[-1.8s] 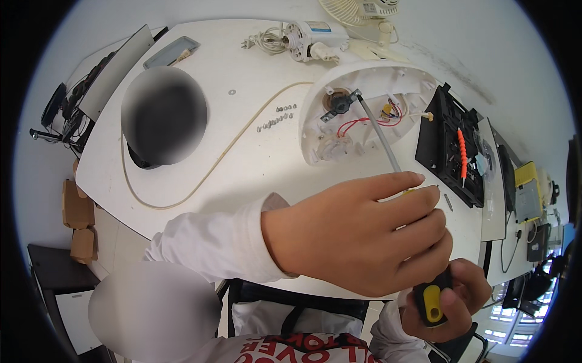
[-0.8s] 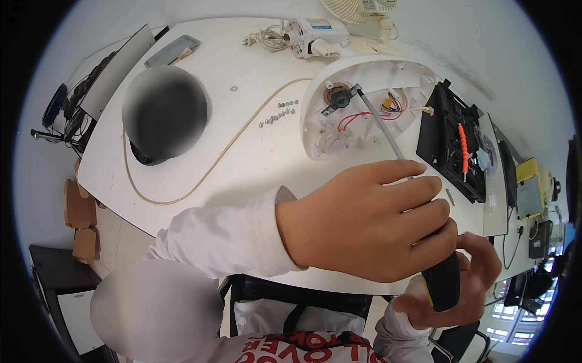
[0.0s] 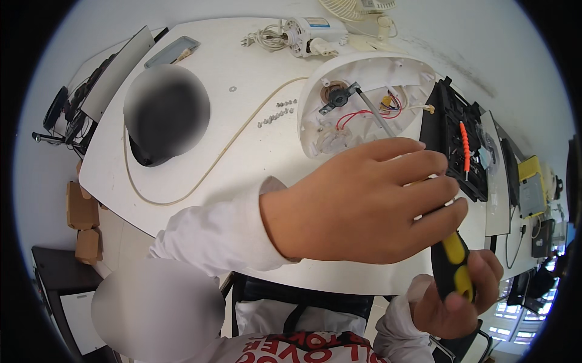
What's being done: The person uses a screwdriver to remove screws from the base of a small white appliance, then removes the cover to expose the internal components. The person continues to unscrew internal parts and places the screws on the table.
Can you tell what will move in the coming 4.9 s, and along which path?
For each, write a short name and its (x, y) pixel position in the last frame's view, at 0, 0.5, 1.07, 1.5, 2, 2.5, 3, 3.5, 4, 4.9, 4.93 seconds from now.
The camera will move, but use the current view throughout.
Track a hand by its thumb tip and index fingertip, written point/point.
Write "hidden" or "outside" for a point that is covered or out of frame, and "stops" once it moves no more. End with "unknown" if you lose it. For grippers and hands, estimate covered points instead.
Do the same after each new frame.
left hand: (436, 215)/(440, 202) (433, 222)/(441, 208) (430, 227)/(435, 213) (429, 234)/(431, 218) (426, 240)/(429, 224) (428, 241)/(430, 224) (347, 108)/(369, 83) (347, 103)/(359, 83) (347, 101)/(358, 84) (344, 95)/(356, 84) (344, 94)/(355, 84)
right hand: (427, 288)/(452, 291) (431, 278)/(465, 284) (425, 283)/(456, 292) (419, 287)/(455, 296) (414, 293)/(465, 294) (414, 289)/(493, 279) (415, 285)/(479, 270) (399, 271)/(465, 271) (428, 261)/(464, 278) (432, 267)/(447, 287) (432, 267)/(446, 288)

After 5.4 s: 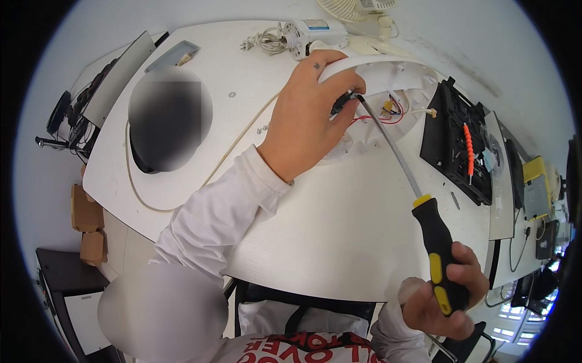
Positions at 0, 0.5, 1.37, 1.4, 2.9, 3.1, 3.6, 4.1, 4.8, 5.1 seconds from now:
black and yellow screwdriver: (424, 206) (422, 208) (418, 206) (419, 206) (461, 199) (456, 195) (455, 195) (438, 203) (415, 199) (415, 200)
small silver screw: (356, 95) (354, 97) (356, 95) (357, 95) (364, 96) (365, 95) (371, 102) (294, 102) (278, 154) (278, 153)
left hand: (346, 103)/(355, 91) (345, 105)/(356, 95) (345, 103)/(361, 92) (345, 102)/(361, 91) (350, 92)/(357, 88) (349, 92)/(360, 88) (353, 97)/(365, 94) (276, 101)/(278, 92) (275, 159)/(273, 150) (274, 158)/(276, 149)
right hand: (431, 286)/(459, 311) (418, 284)/(448, 308) (399, 285)/(441, 318) (398, 287)/(440, 318) (483, 263)/(496, 263) (472, 247)/(491, 249) (465, 241)/(492, 245) (462, 248)/(481, 241) (439, 251)/(465, 242) (438, 251)/(462, 246)

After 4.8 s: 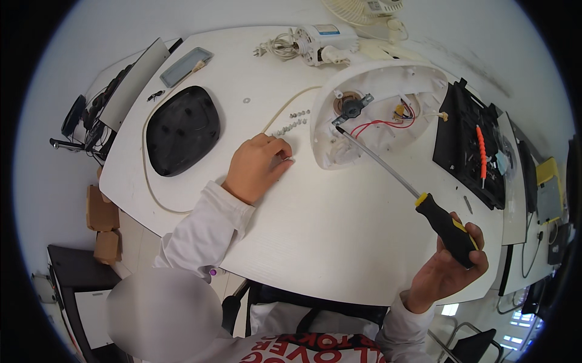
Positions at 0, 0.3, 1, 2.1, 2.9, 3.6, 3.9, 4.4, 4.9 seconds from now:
black and yellow screwdriver: (425, 203) (425, 203) (417, 212) (413, 217) (372, 234) (376, 234) (378, 231) (380, 229) (385, 225)
left hand: (288, 163)/(287, 155) (287, 162)/(289, 153) (289, 161)/(290, 142) (335, 129)/(337, 115) (334, 130)/(335, 118) stops
right hand: (447, 255)/(474, 247) (446, 256)/(471, 251) (434, 267)/(453, 282) (423, 272)/(436, 297) (359, 321)/(368, 349) (350, 311)/(353, 330) (368, 321)/(367, 342) (361, 327)/(358, 352) (374, 319)/(380, 341)

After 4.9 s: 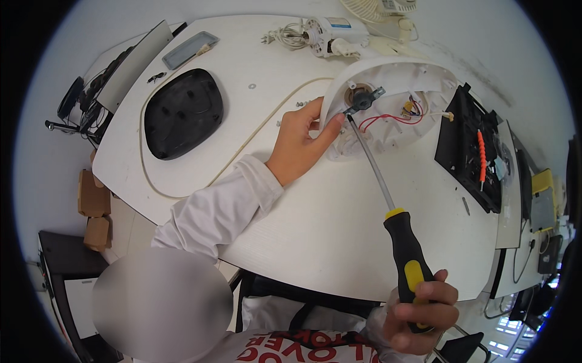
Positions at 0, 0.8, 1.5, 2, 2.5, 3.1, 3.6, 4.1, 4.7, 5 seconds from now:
black and yellow screwdriver: (397, 219) (418, 213) (412, 215) (415, 214) (417, 215) (419, 217) (409, 220) (408, 221) (422, 215) (417, 219)
right hand: (380, 315)/(390, 337) (429, 311)/(508, 290) (416, 303)/(458, 325) (419, 304)/(470, 302) (425, 303)/(477, 308) (426, 299)/(446, 306) (409, 309)/(440, 320) (395, 318)/(432, 322) (430, 297)/(471, 305) (420, 330)/(481, 297)

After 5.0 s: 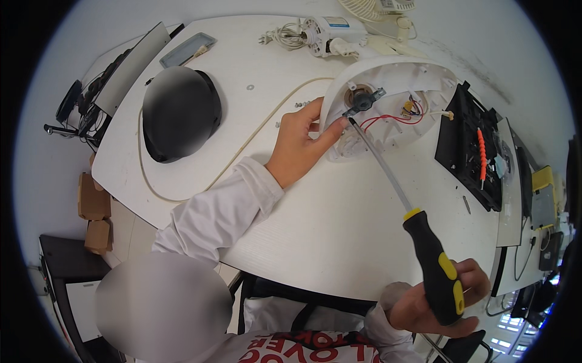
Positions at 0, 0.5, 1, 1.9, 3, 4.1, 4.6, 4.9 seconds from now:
left hand: (346, 124)/(343, 109) (347, 123)/(343, 107) (347, 124)/(342, 110) (349, 123)/(344, 108) (346, 124)/(337, 93) (336, 122)/(352, 117) stops
right hand: (419, 330)/(480, 296) (415, 312)/(465, 317) (407, 312)/(468, 297) (420, 308)/(486, 317) (403, 293)/(458, 327) (420, 282)/(483, 316) (412, 285)/(464, 298) (416, 283)/(461, 297)

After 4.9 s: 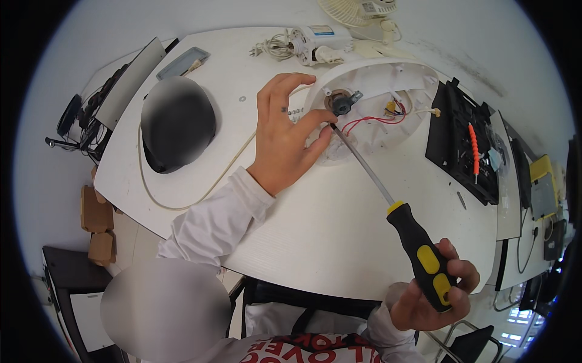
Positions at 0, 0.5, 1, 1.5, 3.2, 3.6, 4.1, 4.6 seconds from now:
black and yellow screwdriver: (398, 212) (420, 225) (448, 211) (439, 203) (436, 208) stops
small silver screw: (331, 123) (337, 126) (333, 123) (281, 107) (292, 150) (285, 151) stops
left hand: (324, 130)/(333, 121) (327, 131)/(332, 123) (322, 125)/(321, 119) (275, 111)/(276, 104) (283, 156)/(287, 148) (279, 154)/(280, 148) (270, 155)/(271, 150) (276, 157)/(275, 152)
right hand: (406, 278)/(449, 289) (440, 300)/(466, 303) (468, 265)/(492, 254) (465, 239)/(472, 227) (460, 241)/(471, 230) stops

